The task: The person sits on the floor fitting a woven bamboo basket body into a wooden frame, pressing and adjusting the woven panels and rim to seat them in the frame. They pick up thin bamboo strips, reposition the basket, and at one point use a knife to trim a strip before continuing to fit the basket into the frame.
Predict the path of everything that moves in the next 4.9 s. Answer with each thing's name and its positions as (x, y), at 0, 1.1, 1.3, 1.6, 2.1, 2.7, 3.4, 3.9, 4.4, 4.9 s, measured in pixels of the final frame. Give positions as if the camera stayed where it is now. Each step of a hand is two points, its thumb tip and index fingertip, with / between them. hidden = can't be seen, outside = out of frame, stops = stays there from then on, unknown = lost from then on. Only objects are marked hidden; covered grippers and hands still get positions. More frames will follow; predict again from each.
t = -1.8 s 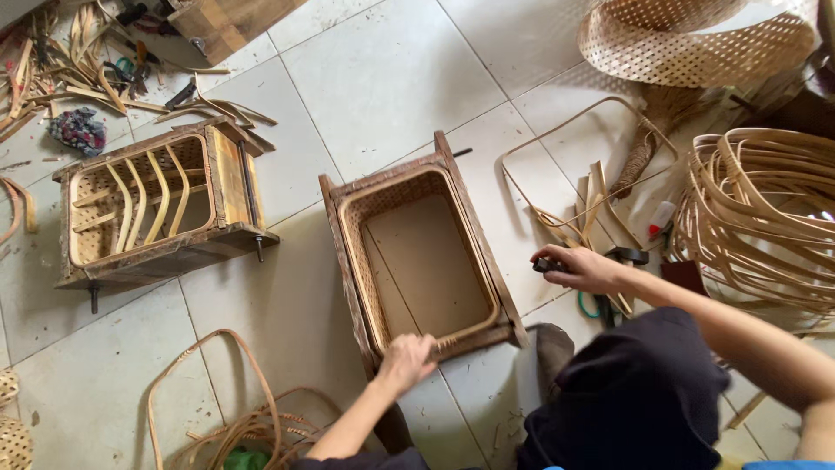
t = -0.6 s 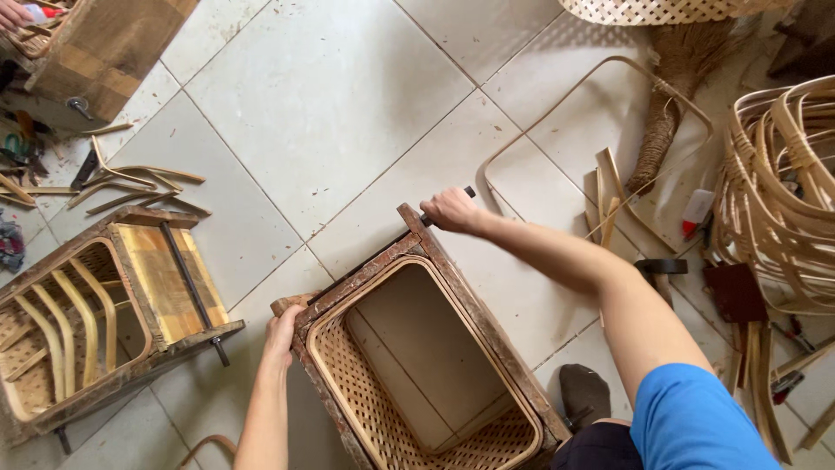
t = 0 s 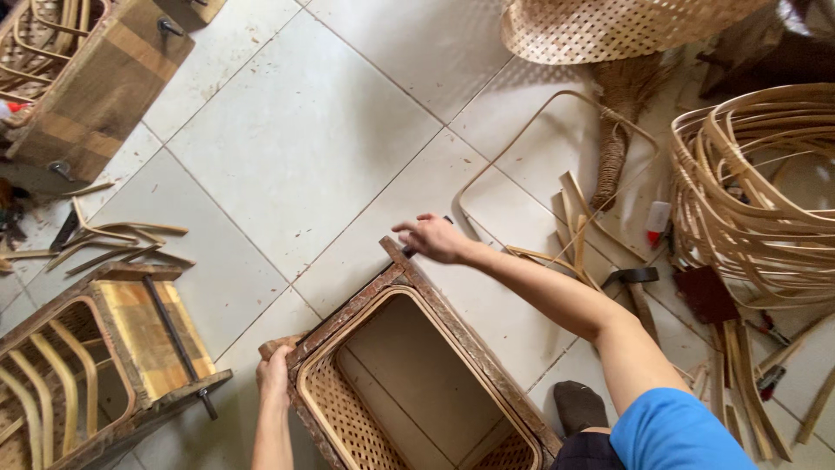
wooden clamp frame: (411, 385) (409, 391) (409, 393) (407, 393) (408, 394) (407, 396) (416, 396) (419, 398) (421, 385) (422, 357)
woven bamboo basket body: (415, 392) (411, 402) (411, 404) (410, 404) (408, 404) (407, 407) (418, 401) (421, 401) (422, 389) (422, 360)
metal socket wrench tube: (433, 228) (437, 228) (437, 229) (435, 226) (435, 225) (437, 226) (335, 269) (346, 271) (506, 298) (532, 308)
left hand: (288, 347)/(288, 349) (285, 352)/(258, 363) (285, 350)/(259, 358) (284, 350)/(257, 360) (282, 350)/(254, 358) (281, 351)/(256, 358) (289, 341)/(282, 328) (288, 333)/(284, 325) outside/(344, 468) outside
right hand: (400, 238)/(391, 228) (401, 237)/(392, 227) (402, 241)/(391, 231) (397, 235)/(390, 229) (398, 240)/(387, 230) (396, 246)/(385, 237) (334, 280)/(328, 274) (344, 276)/(335, 267) (509, 304)/(503, 285) (583, 414)/(558, 389)

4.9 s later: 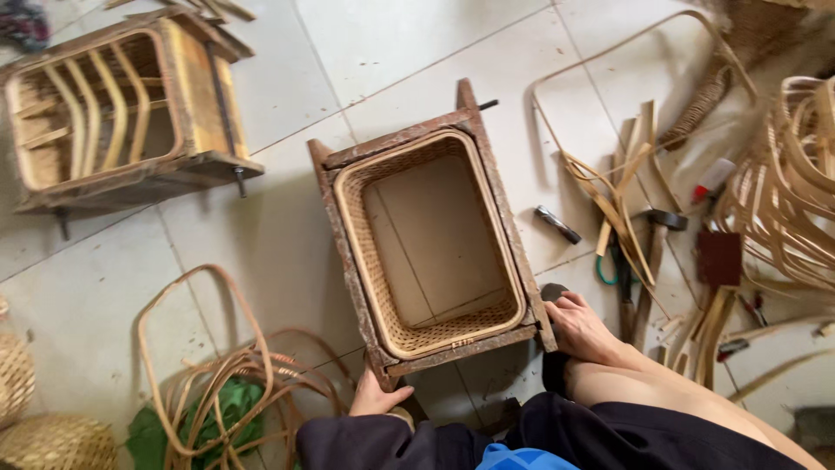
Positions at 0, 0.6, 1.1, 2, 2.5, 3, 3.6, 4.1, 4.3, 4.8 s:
wooden clamp frame: (431, 242) (422, 209) (420, 195) (419, 200) (416, 204) (416, 203) (415, 202) (415, 203) (415, 203) (410, 208)
woven bamboo basket body: (429, 244) (421, 209) (418, 193) (417, 197) (416, 201) (415, 201) (416, 199) (415, 201) (415, 201) (409, 205)
left hand: (409, 385)/(383, 349) (386, 346)/(365, 316) (433, 317)/(411, 272) (473, 294)/(466, 284) (470, 297)/(462, 287) (473, 299)/(464, 287) (475, 298)/(465, 289) (476, 299)/(468, 291) (476, 299)/(468, 291) (454, 322)/(454, 290)
right hand: (553, 335)/(541, 308) (542, 310)/(536, 280) (531, 303)/(538, 268) (521, 303)/(529, 260) (516, 305)/(528, 273) (510, 311)/(528, 258) (517, 307)/(530, 253) (521, 307)/(531, 262) (522, 308)/(534, 270) (587, 302)/(601, 275)

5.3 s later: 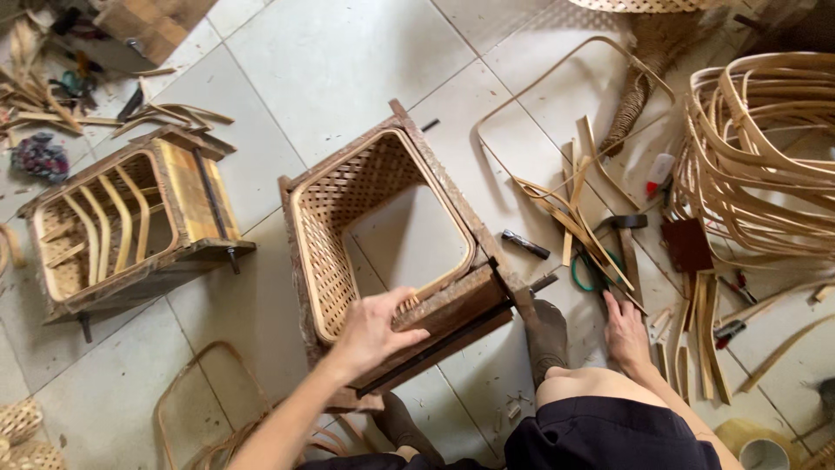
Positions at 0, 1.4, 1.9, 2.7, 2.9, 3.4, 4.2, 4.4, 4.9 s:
wooden clamp frame: (398, 261) (284, 127) (284, 131) (279, 125) (280, 128) (282, 127) (291, 132) (294, 132) hidden
woven bamboo basket body: (381, 235) (331, 186) (334, 182) (329, 185) (329, 184) (335, 185) (340, 184) (343, 182) hidden
wooden-handled knife: (608, 281) (448, 203) (443, 186) (426, 214) (415, 208) (445, 208) (450, 233) stops
left hand: (425, 335)/(414, 292) (242, 64)/(236, 63) (245, 59)/(240, 60) (240, 53)/(242, 59) (241, 54)/(242, 62) (234, 42)/(238, 57) (239, 53)/(239, 71) (242, 51)/(236, 72) unknown
right hand: (609, 322)/(607, 288) (454, 199)/(432, 194) (455, 192)/(447, 179) (440, 190)/(405, 208) (426, 182)/(390, 197) (454, 201)/(434, 210) (438, 220)/(430, 226) (439, 223)/(432, 228) (433, 222)/(424, 228)

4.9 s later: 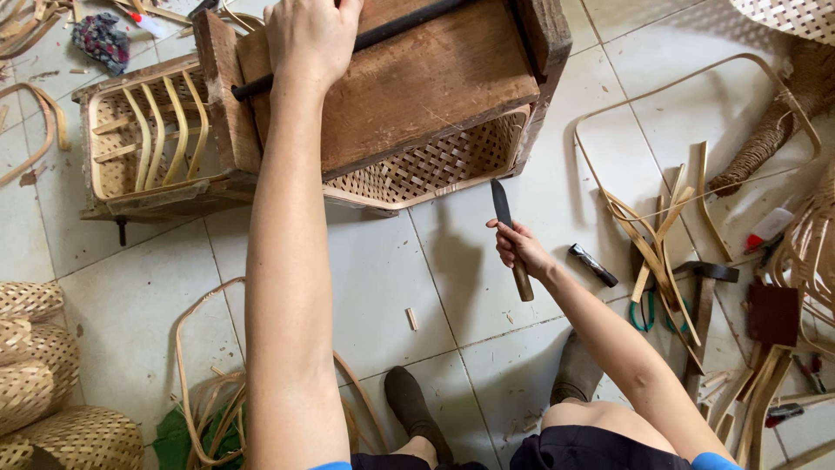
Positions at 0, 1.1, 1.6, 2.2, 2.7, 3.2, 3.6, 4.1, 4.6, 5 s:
wooden clamp frame: hidden (391, 88) (415, 134) (478, 271) (461, 236) (450, 229) (451, 226) (456, 226) (453, 232) (452, 234)
woven bamboo basket body: hidden (426, 157) (441, 193) (461, 236) (452, 231) (451, 226) (451, 224) (455, 223) (452, 227) (450, 231)
wooden-handled knife: (511, 240) (512, 235) (609, 259) (622, 275) stops
right hand: (496, 219)/(483, 222) (497, 215)/(496, 219) (596, 259)/(601, 244) (620, 324)/(577, 337) (553, 307)/(536, 300) (570, 351)/(575, 305) (559, 339)/(572, 298) (564, 346)/(576, 291) (563, 353)/(572, 293) (550, 293)/(554, 237)

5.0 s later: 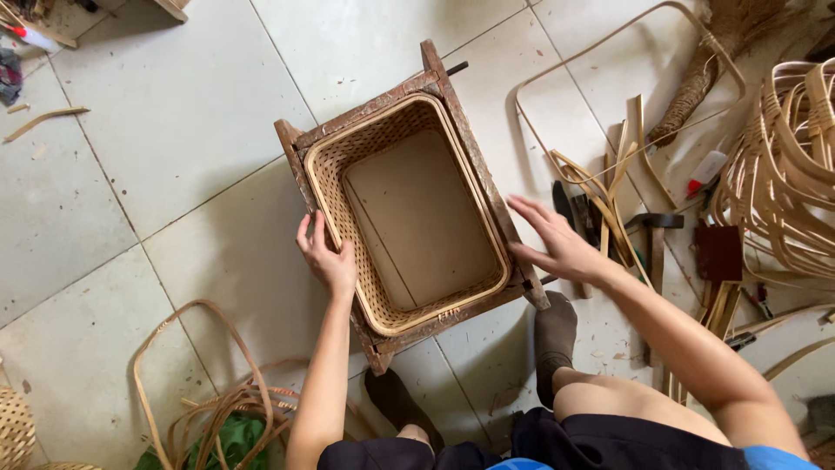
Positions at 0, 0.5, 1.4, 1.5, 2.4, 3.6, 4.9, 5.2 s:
wooden clamp frame: (408, 217) (411, 223) (411, 223) (411, 223) (411, 223) (411, 223) (411, 245) (403, 253)
woven bamboo basket body: (407, 214) (406, 213) (400, 221) (407, 222) (404, 222) (402, 227) (378, 264) (379, 264)
left hand: (342, 242)/(317, 212) (341, 239)/(314, 206) (335, 245)/(305, 212) (336, 249)/(305, 216) (382, 296)/(344, 268) (331, 225)/(318, 199) (295, 204)/(284, 168) (294, 204)/(284, 168)
right hand: (510, 260)/(507, 205) (492, 215)/(457, 184) (486, 228)/(448, 216) (488, 227)/(454, 210) (545, 325)/(537, 263) (540, 234)/(525, 211) (440, 79)/(431, 83) (423, 106)/(434, 115)

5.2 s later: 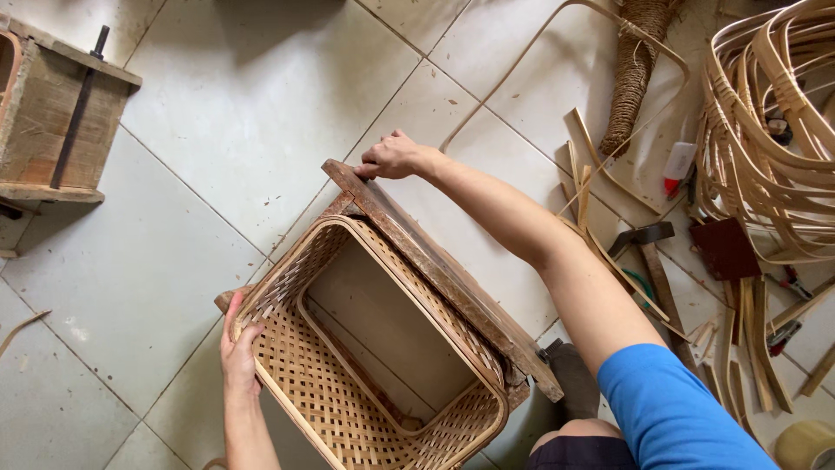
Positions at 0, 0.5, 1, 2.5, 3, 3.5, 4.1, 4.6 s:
wooden clamp frame: (389, 333) (389, 331) (385, 329) (387, 334) (387, 335) (389, 334) (389, 310) (389, 310)
woven bamboo basket body: (370, 349) (372, 348) (368, 344) (371, 346) (373, 347) (376, 344) (376, 322) (344, 296)
left hand: (261, 327)/(240, 292) (261, 326)/(239, 292) (259, 329)/(240, 293) (260, 327)/(241, 290) (259, 325)/(241, 290) (257, 323)/(246, 296) (368, 404)/(319, 376) (320, 387)/(261, 352)
right hand: (355, 175)/(372, 174) (364, 179)/(358, 173) (361, 180)/(346, 166) (352, 149)/(347, 156) (335, 149)/(340, 149) (327, 166)/(332, 164) (473, 317)/(456, 256) (441, 262)/(421, 211)

